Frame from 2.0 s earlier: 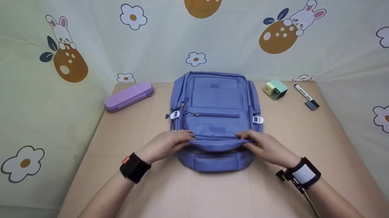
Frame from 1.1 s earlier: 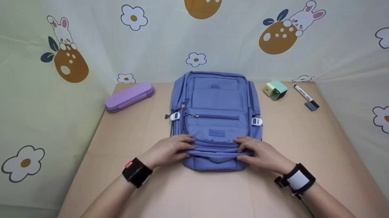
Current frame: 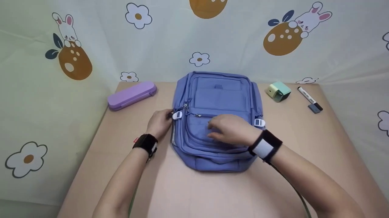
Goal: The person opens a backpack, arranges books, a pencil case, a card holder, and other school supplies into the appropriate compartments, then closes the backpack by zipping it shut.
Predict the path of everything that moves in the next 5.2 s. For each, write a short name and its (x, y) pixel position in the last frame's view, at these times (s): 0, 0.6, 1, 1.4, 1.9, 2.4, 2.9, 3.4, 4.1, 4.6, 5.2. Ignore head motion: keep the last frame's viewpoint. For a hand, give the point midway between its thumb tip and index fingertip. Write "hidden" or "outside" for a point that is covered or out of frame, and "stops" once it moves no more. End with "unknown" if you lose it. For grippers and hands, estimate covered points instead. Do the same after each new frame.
left hand: (170, 116) (171, 117) (170, 116) (169, 121) (169, 132) (168, 131) (168, 132) (167, 143) (167, 145) (167, 147) (178, 157)
right hand: (206, 134) (182, 125) (181, 127) (181, 128) (181, 128) (197, 155) (204, 150) (204, 149) (223, 157) (219, 152) (218, 147)

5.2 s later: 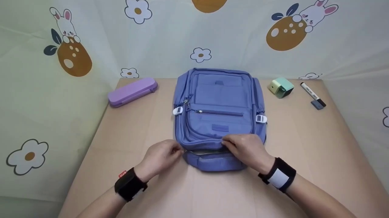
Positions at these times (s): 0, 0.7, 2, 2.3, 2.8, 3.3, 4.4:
left hand: (180, 154) (184, 157) (191, 159) (201, 162) (203, 160) (201, 160) (209, 157)
right hand: (220, 144) (232, 151) (246, 145) (245, 145) (247, 149) (257, 147) (254, 144)

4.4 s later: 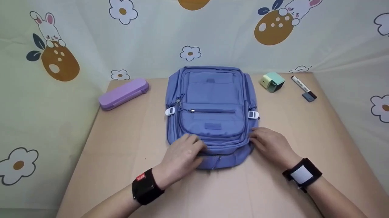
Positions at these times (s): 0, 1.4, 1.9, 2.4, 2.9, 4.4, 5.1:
left hand: (202, 155) (188, 144) (188, 145) (188, 145) (188, 146) (214, 147) (230, 150)
right hand: (247, 140) (220, 158) (219, 163) (227, 156) (241, 152) (255, 147) (255, 148)

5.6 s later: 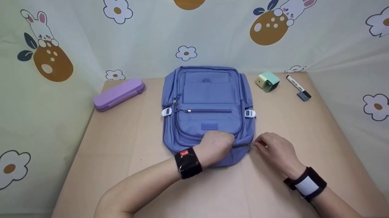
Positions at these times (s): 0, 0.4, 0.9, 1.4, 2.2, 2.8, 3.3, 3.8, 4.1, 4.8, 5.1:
left hand: (225, 146) (225, 148) (242, 146) (239, 139) (238, 141) (238, 143) (237, 149) (239, 151) (217, 127) (171, 106) (170, 105)
right hand: (253, 145) (258, 133) (258, 132) (259, 130) (252, 109) (256, 112) (267, 116) (245, 124) (238, 122) (223, 122) (223, 122)

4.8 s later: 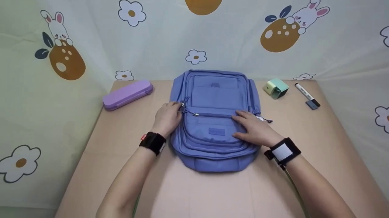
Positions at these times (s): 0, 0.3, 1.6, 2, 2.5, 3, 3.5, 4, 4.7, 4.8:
left hand: (178, 109) (178, 108) (178, 106) (177, 109) (176, 122) (176, 122) (176, 123) (175, 137) (176, 141) (176, 141)
right hand: (230, 127) (230, 127) (183, 111) (184, 112) (185, 111) (195, 126) (199, 135) (199, 135) (223, 151) (227, 153)

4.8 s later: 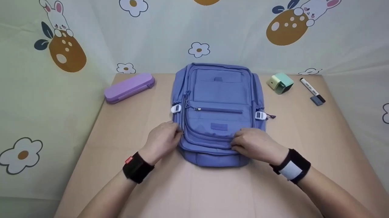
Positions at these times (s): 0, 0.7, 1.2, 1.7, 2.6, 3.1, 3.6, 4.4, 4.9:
left hand: (178, 135) (183, 143) (185, 144) (185, 142) (208, 151) (194, 144) (193, 143) (193, 141) (200, 146)
right hand: (229, 148) (231, 144) (232, 145) (245, 146) (243, 144) (243, 145) (204, 157) (229, 156) (226, 149)

